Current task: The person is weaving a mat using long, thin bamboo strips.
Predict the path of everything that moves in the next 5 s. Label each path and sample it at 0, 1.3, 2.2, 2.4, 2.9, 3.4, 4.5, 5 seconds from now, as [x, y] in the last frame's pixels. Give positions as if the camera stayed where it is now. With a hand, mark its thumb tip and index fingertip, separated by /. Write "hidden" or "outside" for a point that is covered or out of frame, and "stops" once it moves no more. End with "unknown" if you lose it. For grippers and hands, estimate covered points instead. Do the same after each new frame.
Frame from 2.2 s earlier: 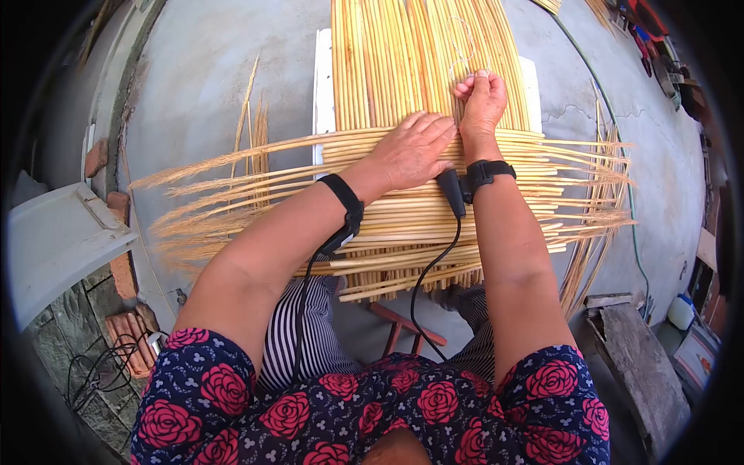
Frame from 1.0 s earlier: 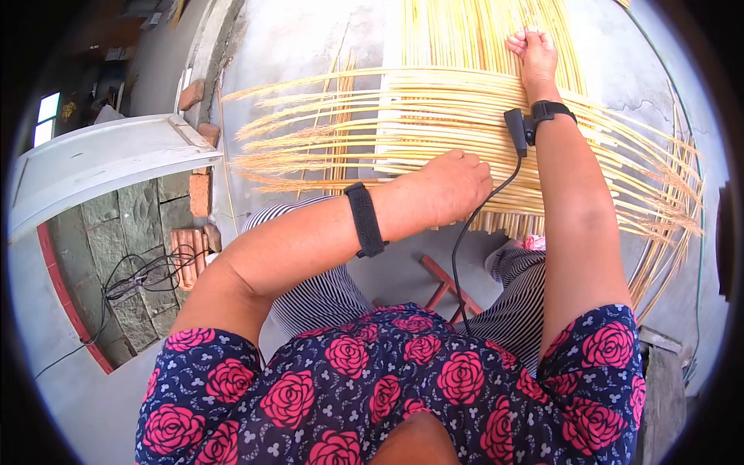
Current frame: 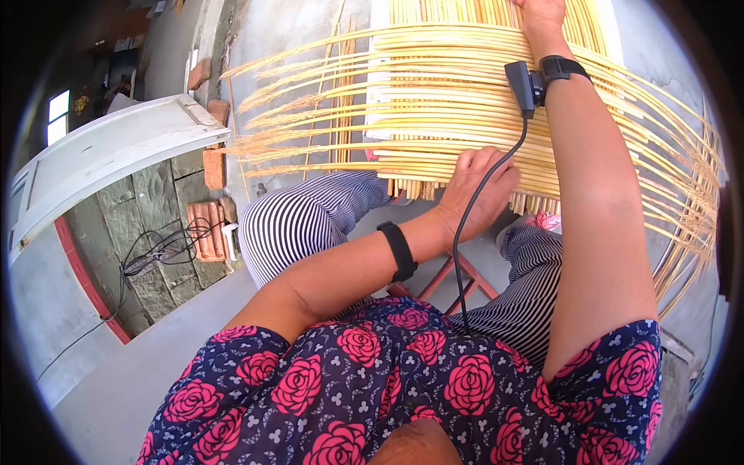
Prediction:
left hand: [505, 194]/[515, 180] [513, 181]/[518, 155] [501, 150]/[511, 125] [502, 147]/[510, 120] [502, 130]/[506, 104] [506, 119]/[507, 92] [501, 73]/[505, 47] [508, 62]/[507, 42]

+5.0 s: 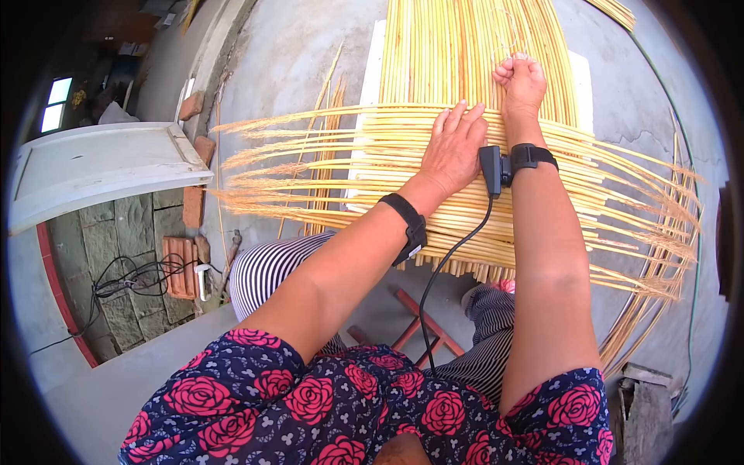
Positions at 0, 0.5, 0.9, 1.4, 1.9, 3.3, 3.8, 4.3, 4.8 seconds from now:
needle with white thread: [510, 55] [511, 56] [509, 54] [501, 49] [519, 84] [503, 134] [502, 133] [504, 138] [514, 135]
left hand: [483, 143]/[485, 123] [490, 144]/[491, 113] [499, 155]/[493, 113] [500, 155]/[493, 112] [497, 155]/[489, 112] [389, 233]/[414, 216] [386, 247]/[413, 230] [255, 223]/[253, 208] [336, 308]/[338, 309]
right hand: [517, 56]/[513, 58] [518, 56]/[515, 56] [515, 55]/[510, 55] [503, 53]/[500, 51] [526, 94]/[531, 90] [503, 138]/[509, 138] [500, 137]/[507, 136] [500, 138]/[505, 135] [506, 135]/[514, 130]

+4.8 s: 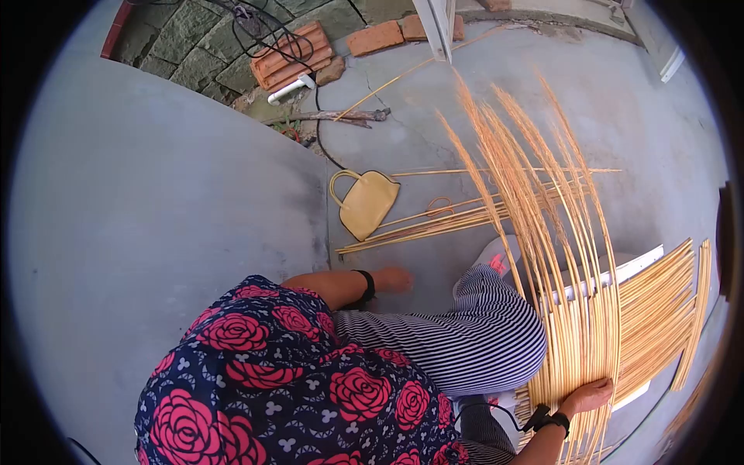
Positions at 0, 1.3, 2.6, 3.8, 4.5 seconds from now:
pair of long tasseled stalks: [392, 80] [394, 79] [493, 130] [438, 88] [711, 312]
left hand: [409, 288]/[405, 287] [340, 128]/[333, 115] [415, 171]/[419, 167] [254, 243]/[247, 236] [645, 424]/[643, 419]

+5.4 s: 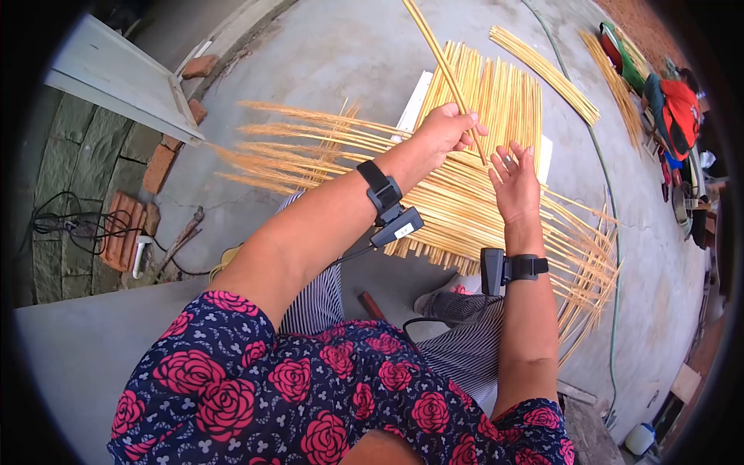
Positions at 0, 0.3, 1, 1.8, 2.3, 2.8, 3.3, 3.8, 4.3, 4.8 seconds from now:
pair of long tasseled stalks: [435, 49] [452, 58] [413, 16] [406, 50] [393, 63] [400, 77] [404, 80] [382, 78] [402, 87] [418, 109]
left hand: [476, 116]/[477, 122] [500, 148]/[500, 154] [505, 176]/[508, 184] [466, 84]/[470, 89] [439, 73]/[445, 80] [438, 78]/[440, 84] [444, 83]/[446, 85] [458, 92]/[461, 94] [465, 100]/[469, 109] [490, 144]/[500, 131]
right hand: [533, 148]/[509, 145] [537, 147]/[512, 139] [487, 147]/[480, 146] [521, 188]/[511, 186] [579, 175]/[570, 174] [575, 164]/[564, 160] [580, 166]/[579, 162] [587, 170]/[580, 166] [580, 168]/[574, 164] [589, 179]/[583, 175]

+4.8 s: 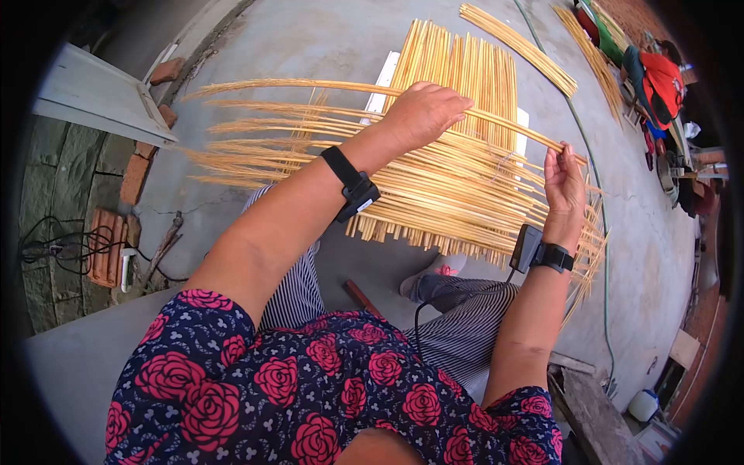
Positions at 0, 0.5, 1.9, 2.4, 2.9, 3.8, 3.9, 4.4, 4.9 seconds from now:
pair of long tasseled stalks: [384, 90] [357, 96] [348, 100] [337, 100] [336, 104] [376, 115] stops
needle with white thread: [518, 170] [511, 170] [493, 163] [500, 149] [491, 140] [487, 128] [477, 133] [475, 120] [466, 127]
left hand: [461, 119]/[470, 105] [444, 108]/[446, 98] [438, 93]/[437, 85] [430, 96]/[422, 95] [429, 93]/[420, 94] [464, 98]/[463, 107] [465, 99]/[465, 106] [469, 110]/[468, 119] [465, 112]/[461, 122]
right hand: [570, 149]/[563, 146] [514, 164]/[512, 166] [499, 161]/[501, 164] [507, 152]/[506, 149] [510, 144]/[502, 137] [510, 126]/[503, 118] [505, 124]/[500, 118] [505, 116]/[501, 106] [479, 127]/[479, 119]

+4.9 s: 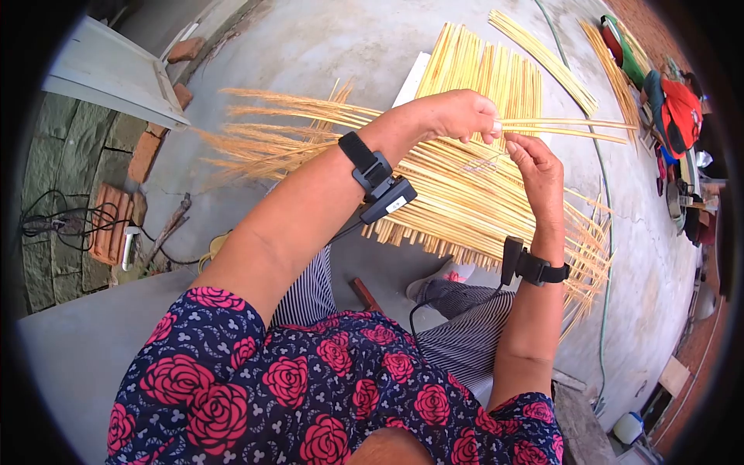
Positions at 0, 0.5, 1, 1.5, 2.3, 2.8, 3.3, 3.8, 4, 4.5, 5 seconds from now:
pair of long tasseled stalks: [413, 119] [377, 78] [399, 96] [402, 104] [430, 112] [408, 108] [395, 102] [385, 101] [382, 102] [396, 103] [397, 102]
needle with white thread: [502, 144] [509, 195] [546, 169] [544, 166] [508, 150] [500, 147] [500, 145] [499, 145] [500, 148] [510, 144] [497, 158]
left hand: [502, 128]/[496, 138] [488, 127]/[476, 125] [474, 126]/[464, 128] [472, 132]/[473, 131] [473, 130]/[473, 128] [470, 133]/[473, 129] stops
right hand: [512, 144]/[512, 136] [514, 200]/[516, 198] [552, 168]/[553, 170] [548, 167]/[551, 164] [518, 155]/[515, 151] [507, 148]/[506, 144] [506, 147]/[506, 143] [505, 146]/[505, 142] [506, 147]/[506, 142] [509, 143]/[511, 144] [492, 151]/[496, 157]

